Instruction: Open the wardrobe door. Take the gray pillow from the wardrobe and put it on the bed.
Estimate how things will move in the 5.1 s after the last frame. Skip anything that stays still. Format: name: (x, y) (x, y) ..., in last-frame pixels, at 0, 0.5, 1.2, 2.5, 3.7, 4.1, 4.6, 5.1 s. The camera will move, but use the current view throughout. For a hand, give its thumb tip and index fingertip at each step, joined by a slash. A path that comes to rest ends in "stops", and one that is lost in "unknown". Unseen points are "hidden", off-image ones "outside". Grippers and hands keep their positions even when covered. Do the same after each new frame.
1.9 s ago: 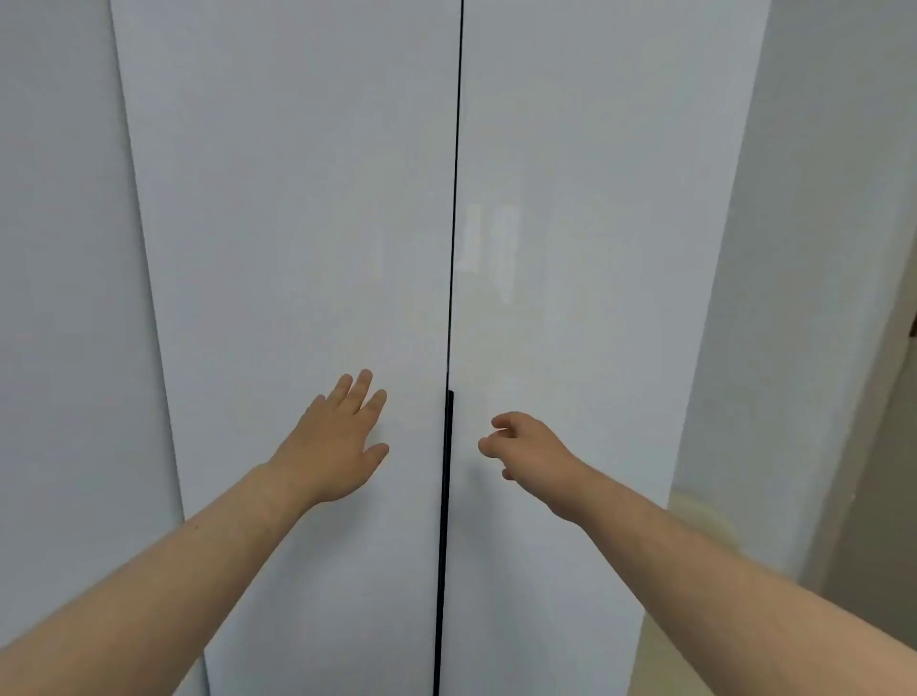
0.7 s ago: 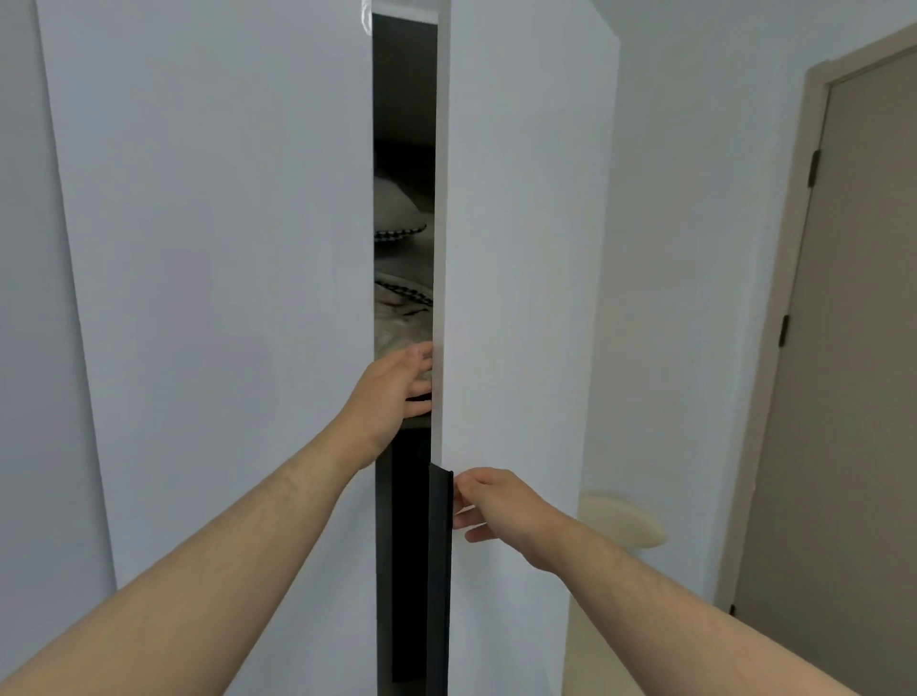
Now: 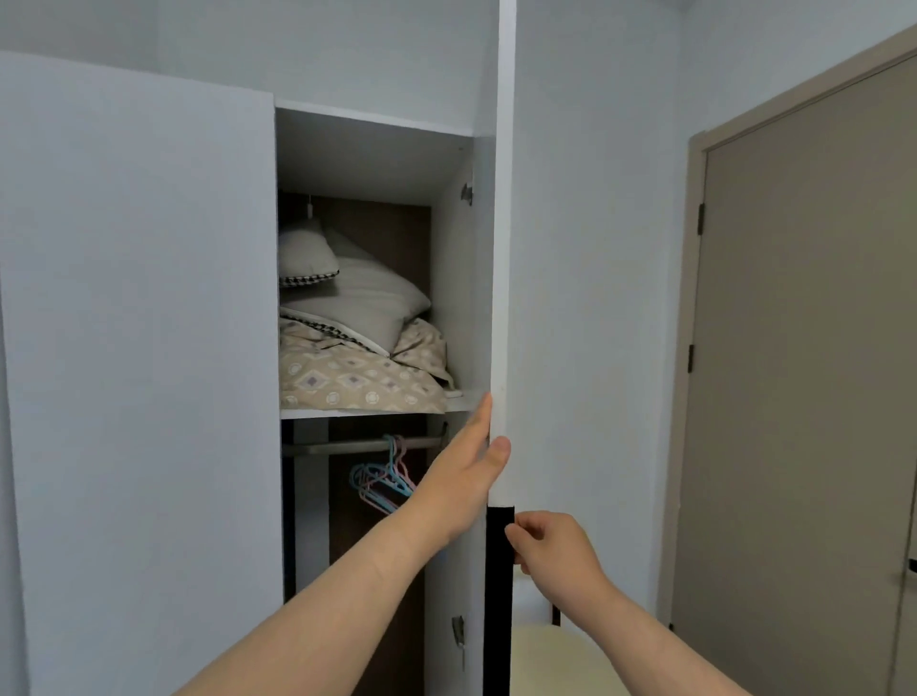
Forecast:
white wardrobe door with black handle: (494, 402) (522, 385) (408, 261) stops
plain white wardrobe door: (146, 402) (146, 402) (146, 402) (122, 321) outside outside stops
gray pillow with houndstooth trim: (304, 255) (304, 255) (304, 255) (304, 255) (304, 255) (304, 255) (304, 255) (246, 267)
left hand: (514, 436)/(501, 386) (547, 440)/(537, 403) (255, 382)/(218, 339) (218, 398)/(167, 333) outside outside (157, 295)/(167, 302) (184, 269)/(192, 284)
right hand: (510, 527)/(522, 558) (566, 508)/(572, 530) (329, 412)/(334, 366) (280, 384)/(279, 370) outside (82, 307)/(86, 295) (296, 295)/(305, 278) (281, 235)/(309, 233)

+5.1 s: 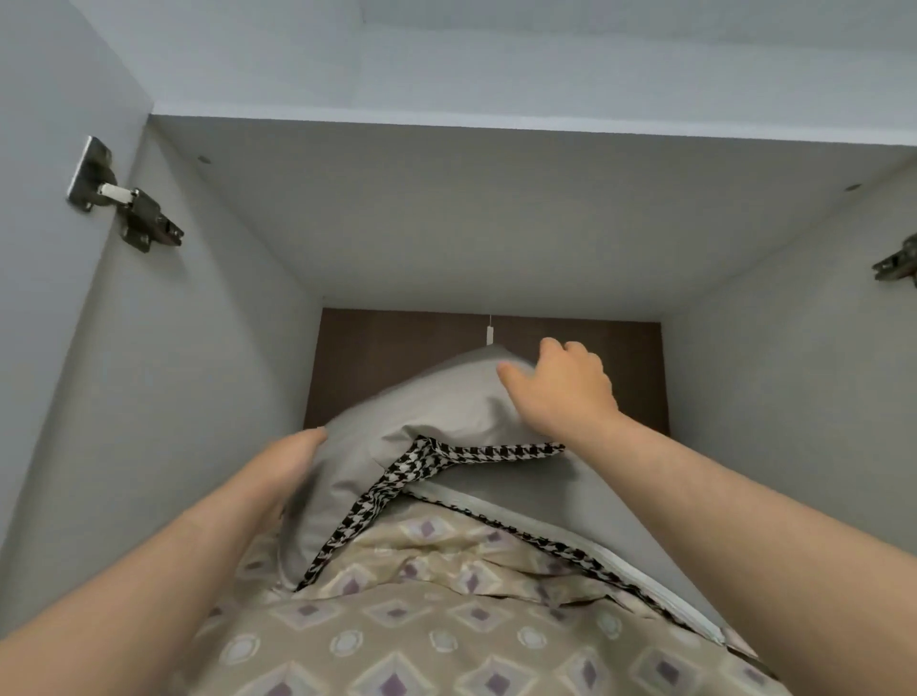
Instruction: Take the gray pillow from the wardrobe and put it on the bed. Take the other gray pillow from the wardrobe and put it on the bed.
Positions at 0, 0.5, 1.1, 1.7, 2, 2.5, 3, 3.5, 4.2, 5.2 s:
gray pillow with houndstooth trim: (430, 423) (424, 449) (505, 489) hidden hidden hidden hidden hidden hidden hidden
left hand: (326, 428)/(335, 454) (368, 447)/(324, 473) (318, 466)/(247, 452) unknown
right hand: (505, 362)/(544, 359) (495, 407)/(531, 407) (732, 389)/(749, 457) unknown

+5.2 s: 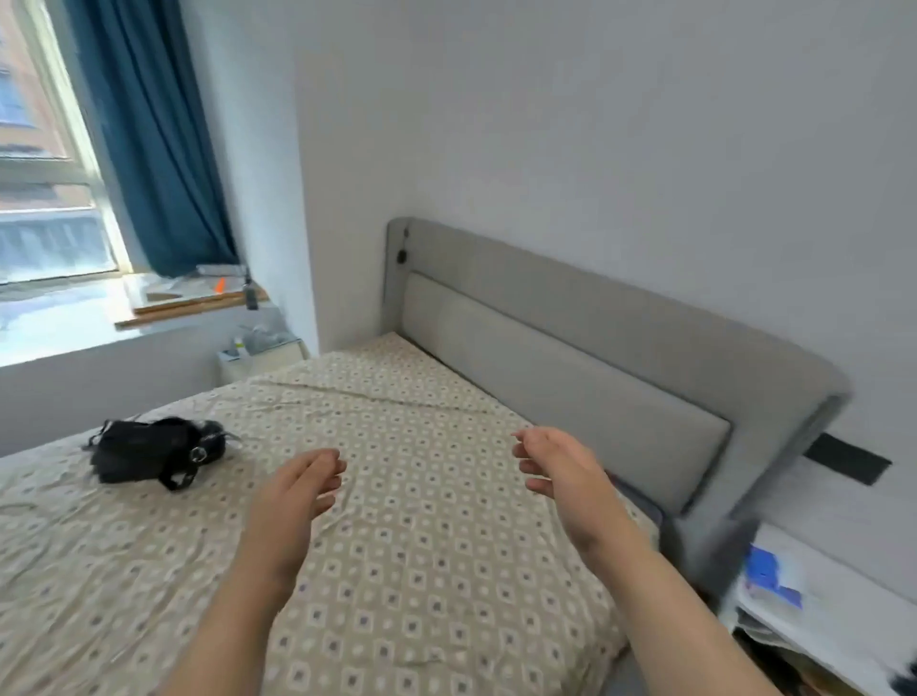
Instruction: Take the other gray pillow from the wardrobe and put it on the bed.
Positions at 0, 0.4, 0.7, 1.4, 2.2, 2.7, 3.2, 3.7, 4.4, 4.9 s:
left hand: (328, 455)/(345, 454) outside outside unknown
right hand: (517, 432)/(509, 448) outside unknown

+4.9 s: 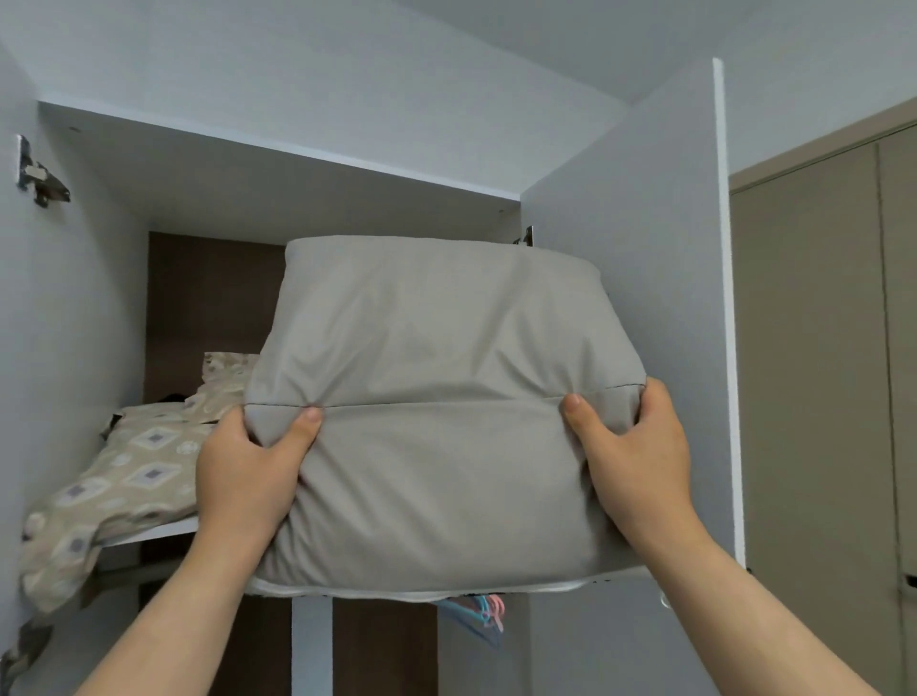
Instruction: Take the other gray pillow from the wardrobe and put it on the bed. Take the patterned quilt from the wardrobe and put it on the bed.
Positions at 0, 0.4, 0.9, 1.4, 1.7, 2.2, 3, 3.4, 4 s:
gray pillow with houndstooth trim: (444, 413) (534, 468) hidden hidden hidden hidden hidden hidden hidden
left hand: (317, 407)/(290, 414) (407, 457)/(382, 457) outside unknown
right hand: (570, 394)/(603, 399) (725, 477)/(773, 464) unknown

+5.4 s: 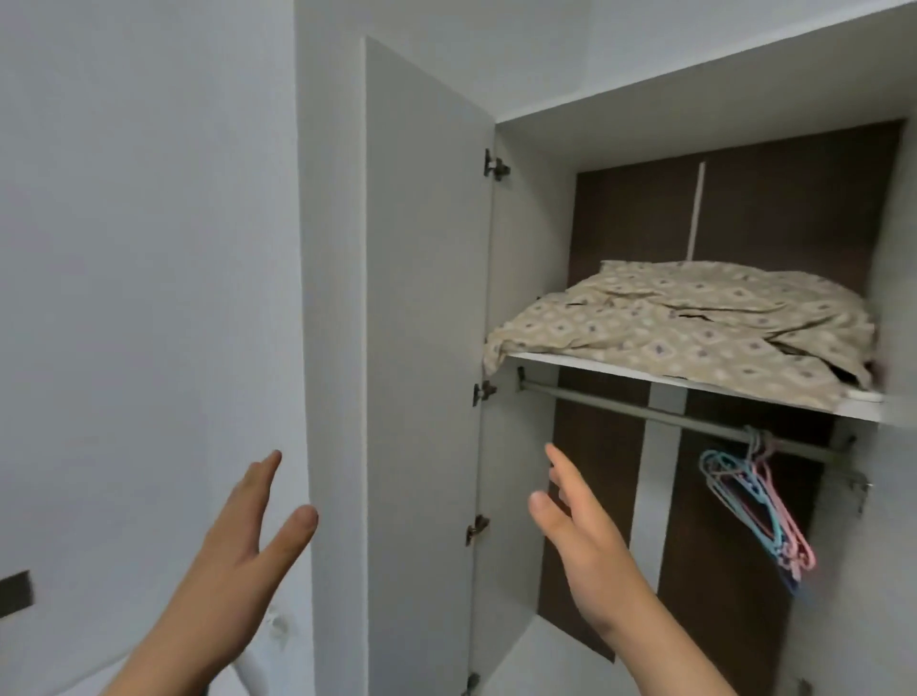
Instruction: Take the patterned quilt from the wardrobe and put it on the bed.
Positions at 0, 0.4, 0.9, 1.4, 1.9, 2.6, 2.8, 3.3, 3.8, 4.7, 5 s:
beige diamond-patterned quilt: (724, 294) (724, 294) (724, 294) (724, 294) (711, 299) (705, 299) (702, 280) (682, 270) (657, 280) (587, 344) (622, 407)
left hand: (303, 518)/(279, 433) (469, 411)/(466, 369) (595, 332)/(588, 309) (637, 247)/(623, 239) (672, 263)/(644, 272) (651, 267)/(635, 271) (647, 247)/(630, 254) (618, 229)/(600, 239) (578, 233)/(558, 247) (499, 280)/(489, 294) (530, 309)/(522, 324)
right hand: (529, 486)/(546, 432) (635, 437)/(661, 404) (737, 368)/(763, 351) (736, 290)/(769, 279) (788, 282)/(812, 313) (782, 289)/(806, 298) (781, 259)/(811, 263) (772, 237)/(797, 246) (778, 244)/(802, 258) (662, 304)/(698, 323) (685, 381)/(742, 432)

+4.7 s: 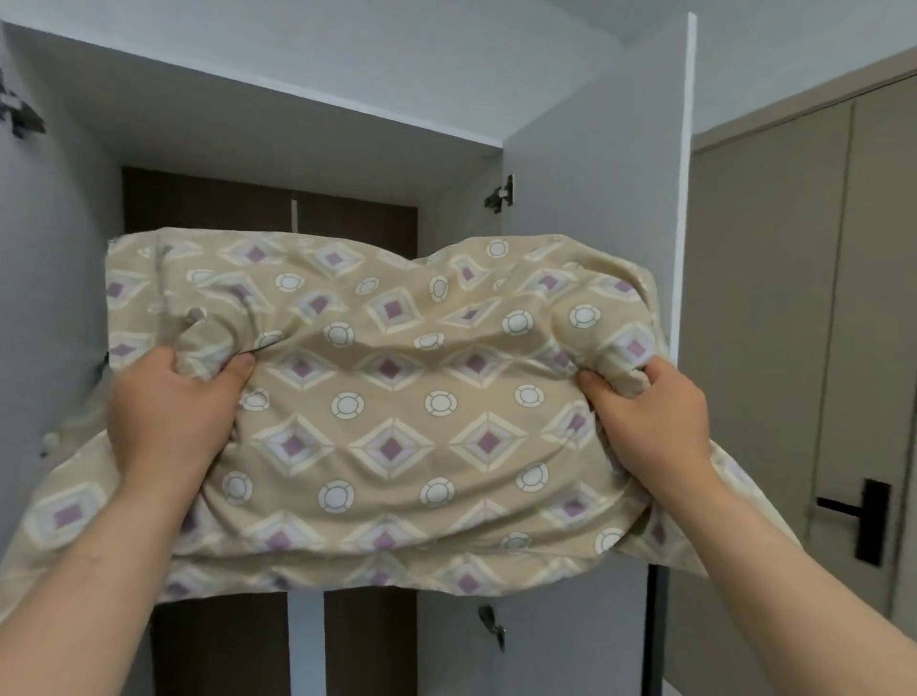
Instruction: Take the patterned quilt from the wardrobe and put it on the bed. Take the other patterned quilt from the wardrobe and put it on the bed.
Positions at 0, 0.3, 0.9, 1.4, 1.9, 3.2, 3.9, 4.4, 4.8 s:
beige diamond-patterned quilt: (401, 416) (560, 479) hidden hidden hidden hidden hidden hidden hidden
left hand: (247, 345)/(205, 372) (400, 390)/(363, 415) outside unknown
right hand: (584, 364)/(601, 376) (854, 437)/(888, 461) unknown

